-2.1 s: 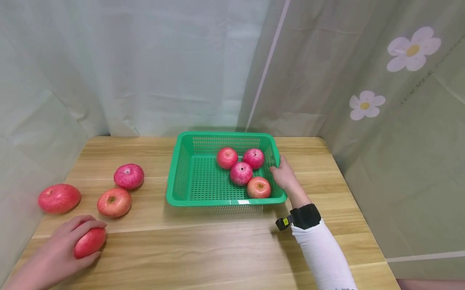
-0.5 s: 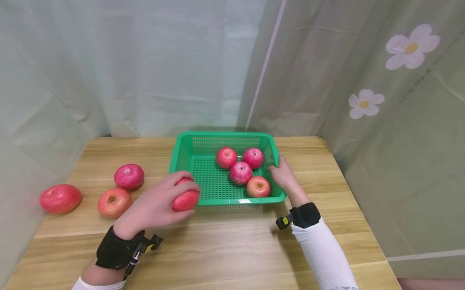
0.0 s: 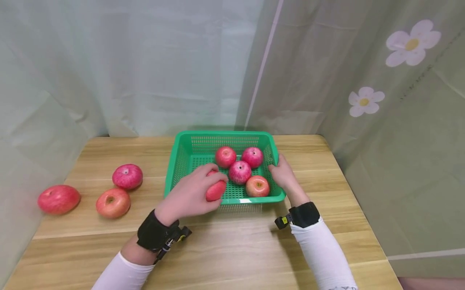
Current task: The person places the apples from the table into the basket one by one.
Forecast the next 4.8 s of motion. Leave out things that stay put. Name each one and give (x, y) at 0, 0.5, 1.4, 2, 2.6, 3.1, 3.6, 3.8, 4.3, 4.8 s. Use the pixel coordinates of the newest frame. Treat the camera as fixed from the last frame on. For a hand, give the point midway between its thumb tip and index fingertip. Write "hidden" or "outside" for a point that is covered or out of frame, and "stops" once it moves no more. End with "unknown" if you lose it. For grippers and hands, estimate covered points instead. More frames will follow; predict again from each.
red apple: (214, 187) (225, 183) (229, 187) (229, 188) (229, 188) (229, 188) (229, 187) (228, 187) (225, 188) (225, 188)
left hand: (216, 191) (226, 184) (230, 188) (231, 188) (231, 190) (232, 188) (232, 189) (231, 188) (221, 184) (205, 183)

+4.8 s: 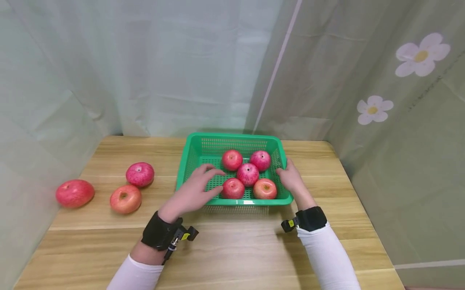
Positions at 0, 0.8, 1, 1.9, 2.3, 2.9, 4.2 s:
left hand: (215, 182) (139, 190) (124, 193) (107, 200) (114, 199) (122, 198) (125, 199)

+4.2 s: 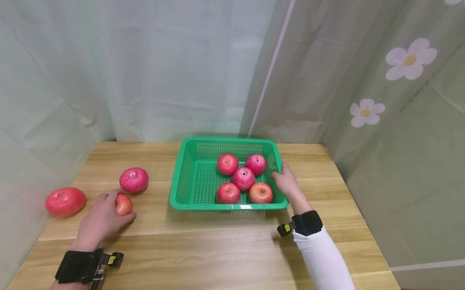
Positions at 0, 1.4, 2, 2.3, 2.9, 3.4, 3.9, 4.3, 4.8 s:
orange-red apple: (119, 205) (126, 193) (141, 188) (152, 182) (179, 179) (192, 175) (204, 175) (210, 178) hidden
left hand: (117, 205) (125, 191) (142, 186) (153, 181) (180, 178) (193, 176) (204, 179) (207, 184) unknown

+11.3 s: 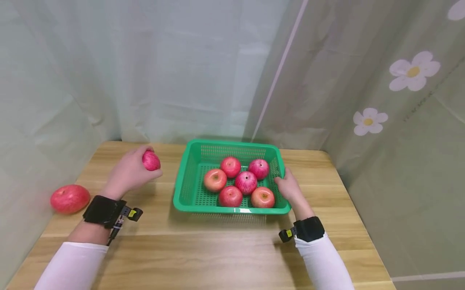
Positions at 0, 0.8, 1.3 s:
dark pink apple: (149, 161) (194, 152) hidden
left hand: (148, 161) (193, 154) unknown

